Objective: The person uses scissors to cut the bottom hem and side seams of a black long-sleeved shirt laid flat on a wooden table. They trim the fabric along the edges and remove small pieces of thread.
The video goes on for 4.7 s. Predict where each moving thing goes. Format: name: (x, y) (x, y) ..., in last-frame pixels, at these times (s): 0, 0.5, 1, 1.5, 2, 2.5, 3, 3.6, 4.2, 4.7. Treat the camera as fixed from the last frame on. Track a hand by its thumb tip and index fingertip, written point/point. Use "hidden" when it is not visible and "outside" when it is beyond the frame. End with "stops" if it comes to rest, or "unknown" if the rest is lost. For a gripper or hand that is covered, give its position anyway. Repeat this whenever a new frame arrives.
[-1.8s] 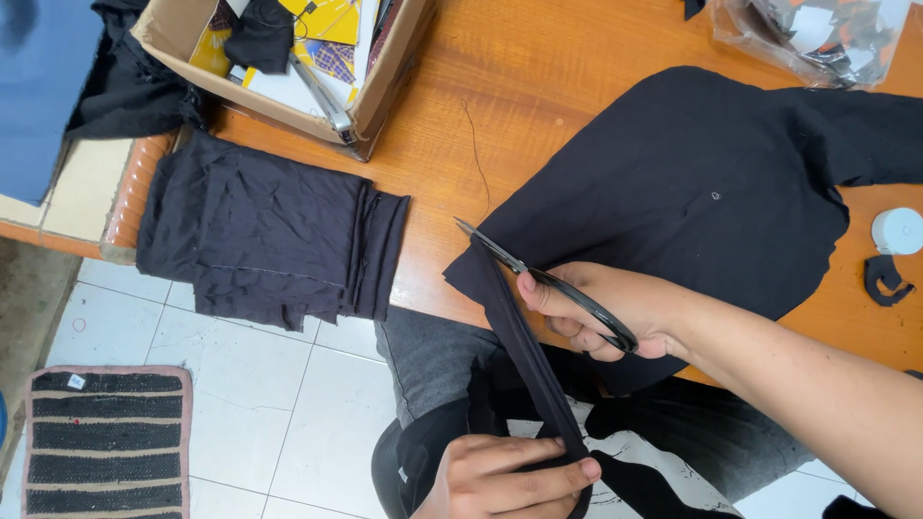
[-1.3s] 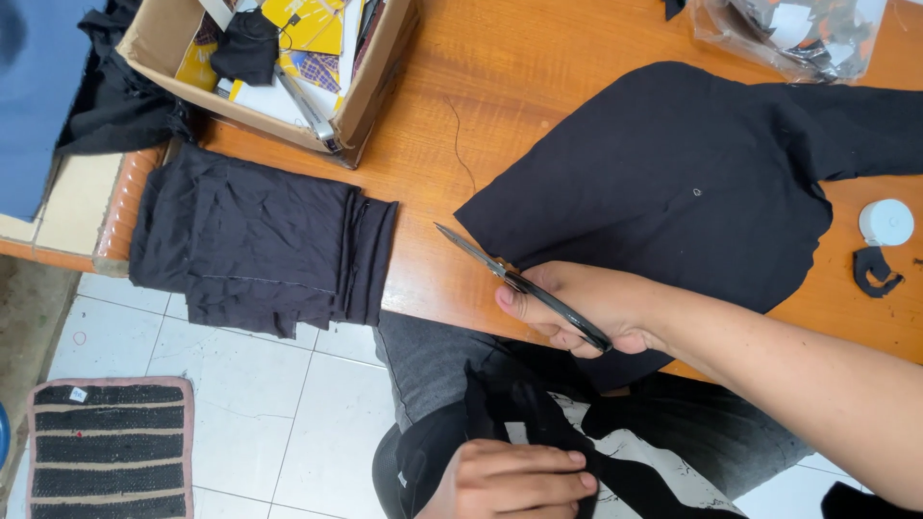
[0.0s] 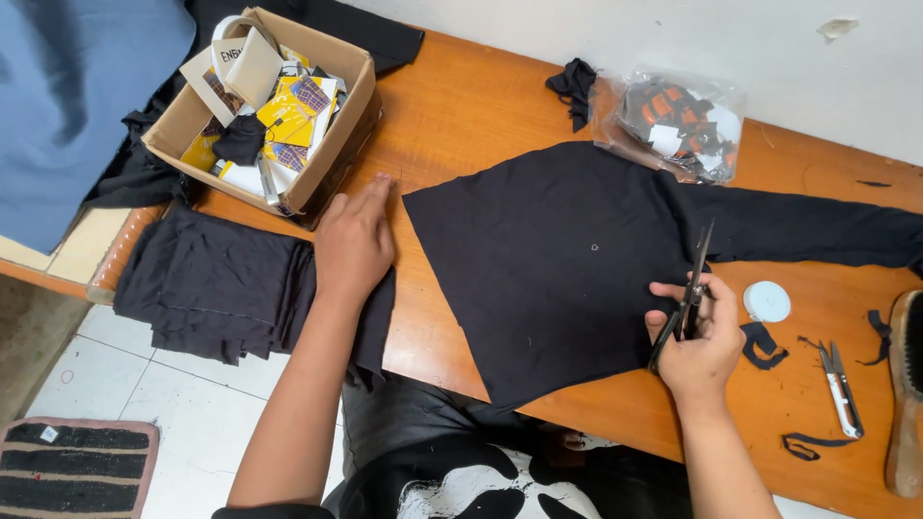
black-handled scissors: (691, 297) (709, 297) (705, 289) (706, 310) (561, 443) (519, 434) (528, 432) (517, 441) (513, 438) (503, 434)
wide black fabric offcut: (369, 339) (395, 380) (459, 86) (454, 97) (454, 97) (454, 97) (454, 97) (454, 97) (454, 97) hidden
left hand: (377, 213)/(390, 179) (412, 297)/(390, 344) outside/(442, 7) (548, 427)/(532, 375) (481, 414)/(500, 416) (501, 424)/(506, 422) (510, 446)/(516, 450) (431, 319)/(440, 282) (425, 310)/(432, 272) (425, 309)/(432, 270)
right hand: (647, 303)/(692, 279) (676, 299)/(729, 280) (676, 301)/(720, 280) (705, 319)/(673, 284) outside/(534, 439) (536, 466)/(508, 426) (542, 459)/(522, 434) (527, 463)/(507, 436) (519, 460)/(504, 435) (504, 454)/(496, 434)

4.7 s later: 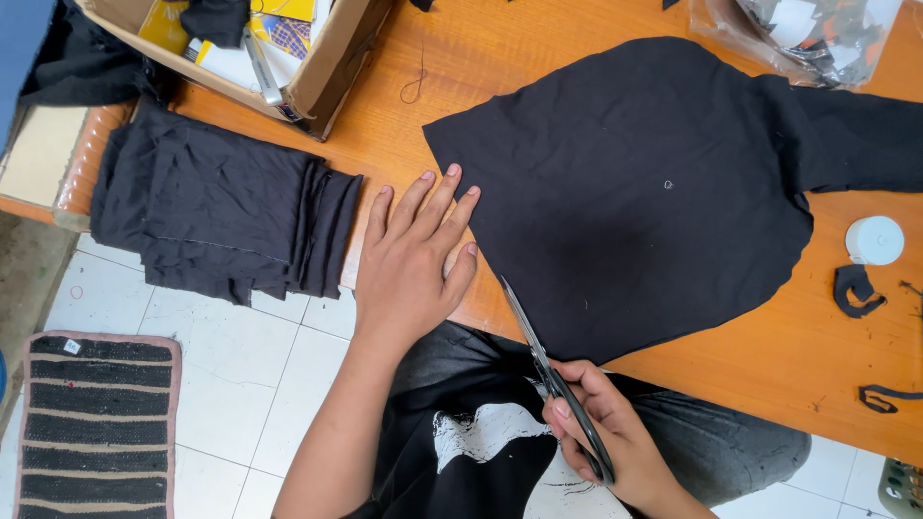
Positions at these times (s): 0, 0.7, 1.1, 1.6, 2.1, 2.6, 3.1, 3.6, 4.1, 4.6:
black-handled scissors: (552, 379) (548, 373) (546, 374) (548, 366) (546, 363) (547, 360) (544, 362) (551, 363) stops
left hand: (470, 240)/(478, 192) (470, 243)/(477, 192) (470, 242)/(478, 191) (471, 243)/(479, 192) (471, 241)/(479, 190) (472, 240)/(479, 190) (470, 240)/(478, 189) (486, 275)/(494, 218) (517, 287)/(501, 277) (492, 282)/(497, 283)
right hand: (555, 402)/(543, 378) (554, 396)/(536, 374) (551, 403)/(538, 378) (555, 382)/(534, 376) (551, 385)/(548, 379) (552, 375)/(547, 375) (544, 381)/(548, 380) (557, 373)/(556, 384) (558, 373)/(556, 380) (564, 379)/(557, 385)

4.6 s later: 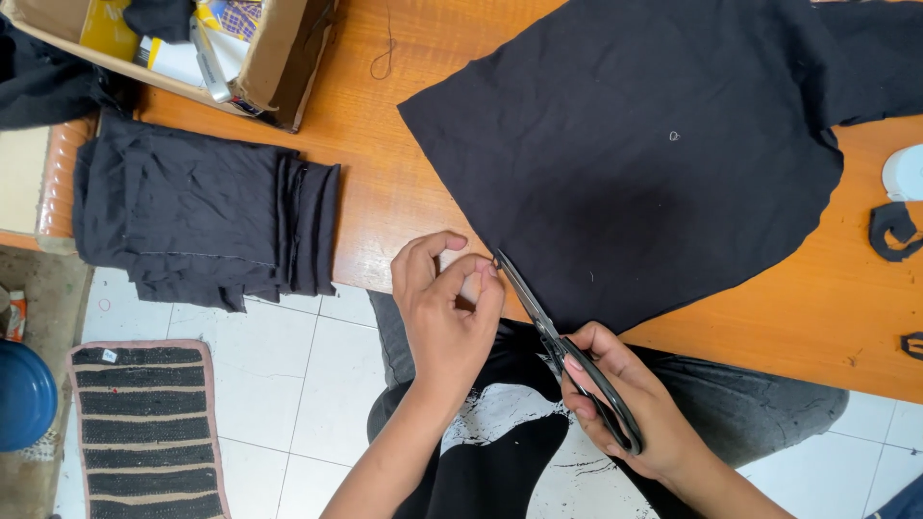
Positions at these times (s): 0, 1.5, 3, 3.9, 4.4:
black-handled scissors: (560, 345) (547, 336) (550, 336) (541, 322) (539, 324)
right hand: (570, 359)/(564, 365) (547, 352)/(544, 350) (550, 352)/(549, 354) (544, 332)/(545, 342) (536, 336)/(540, 342)

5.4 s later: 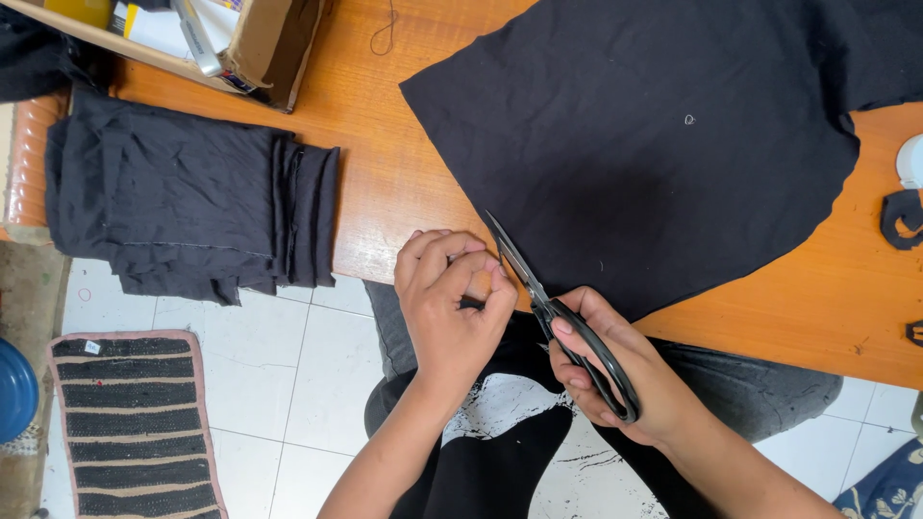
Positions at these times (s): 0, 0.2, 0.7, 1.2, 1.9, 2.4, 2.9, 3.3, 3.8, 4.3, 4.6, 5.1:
black-handled scissors: (551, 308) (547, 303) (547, 305) (547, 307) (541, 304) (540, 298) (536, 301) (535, 293) (533, 294) (532, 286) stops
left hand: (489, 269)/(497, 267) (490, 268)/(496, 268) (487, 269)/(494, 270) (486, 272)/(494, 270) (488, 274)/(495, 274) (487, 273)/(494, 274) (489, 274)/(495, 275) (489, 276)/(493, 275) (489, 278)/(494, 277) (497, 278)/(494, 279) (497, 278)/(491, 278) (485, 278)/(482, 280)
right hand: (558, 322)/(539, 324) (554, 313)/(542, 319) (553, 314)/(548, 327) (553, 317)/(544, 325) (535, 312)/(542, 321) (544, 306)/(535, 313) (535, 313)/(535, 323) (544, 301)/(532, 311) (530, 306)/(534, 316) (543, 289)/(532, 295) (548, 289)/(532, 285) (543, 286)/(525, 281)

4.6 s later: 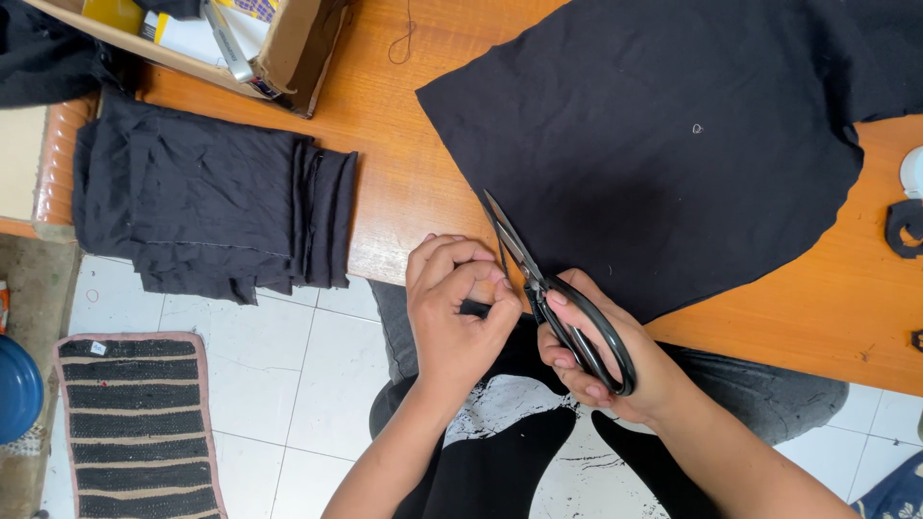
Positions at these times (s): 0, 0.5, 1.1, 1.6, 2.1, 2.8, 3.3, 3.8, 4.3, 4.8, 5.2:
thin black fabric sliver: (502, 257) (498, 257) (481, 253) (479, 250) (484, 250) (483, 253) (484, 233) (486, 221) stops
left hand: (509, 281)/(504, 281) (497, 281)/(494, 283) (475, 277)/(473, 283) (458, 284)/(465, 286) (462, 289)/(470, 289) (467, 297)/(473, 296) (483, 252)/(479, 266) (477, 225)/(486, 221) (478, 226)/(486, 224) stops
right hand: (558, 292)/(542, 289) (554, 289)/(535, 285) (554, 293)/(527, 277) (555, 286)/(553, 321) (551, 278)/(539, 300) (546, 287)/(550, 304) (544, 284)/(549, 305) (542, 284)/(545, 304) (541, 282)/(543, 302) (540, 283)/(545, 301) (533, 292)/(537, 306)

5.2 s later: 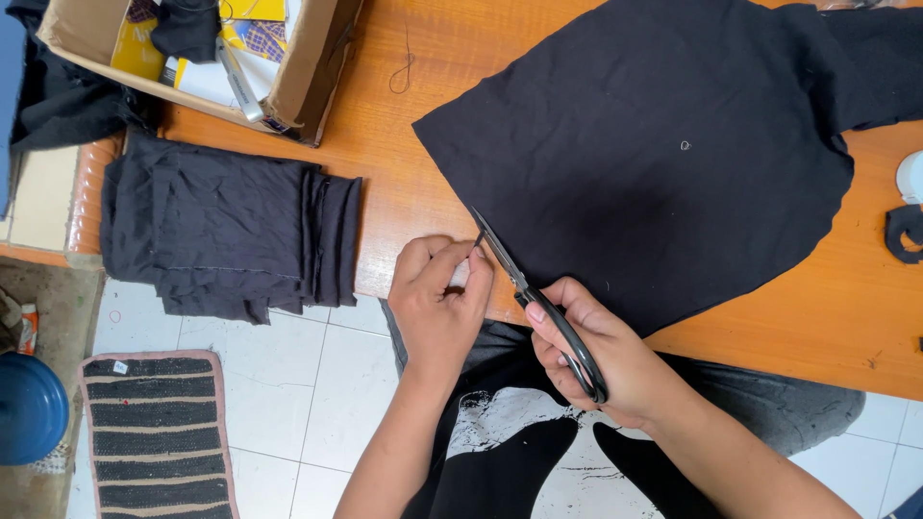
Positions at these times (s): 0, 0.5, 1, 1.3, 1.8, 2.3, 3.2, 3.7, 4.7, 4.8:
black-handled scissors: (531, 297) (530, 290) (527, 294) (528, 287) (525, 279) (525, 282) (519, 275) (515, 263) (506, 255) (504, 256)
left hand: (470, 248)/(478, 246) (471, 252)/(479, 256) (473, 254)/(479, 261) (475, 258)/(481, 265) (474, 259)/(480, 266) (473, 260)/(478, 269) (470, 265)/(475, 274) (470, 266)/(473, 278) (468, 276)/(467, 289) (466, 275)/(468, 290)
right hand: (532, 307)/(537, 320) (531, 292)/(535, 311) (525, 296)/(526, 307) (534, 292)/(534, 300) (528, 288)/(532, 293) (524, 288)/(530, 296) (519, 279)/(520, 285) (525, 267)/(522, 269) (516, 263)/(518, 265) (508, 262)/(510, 270)

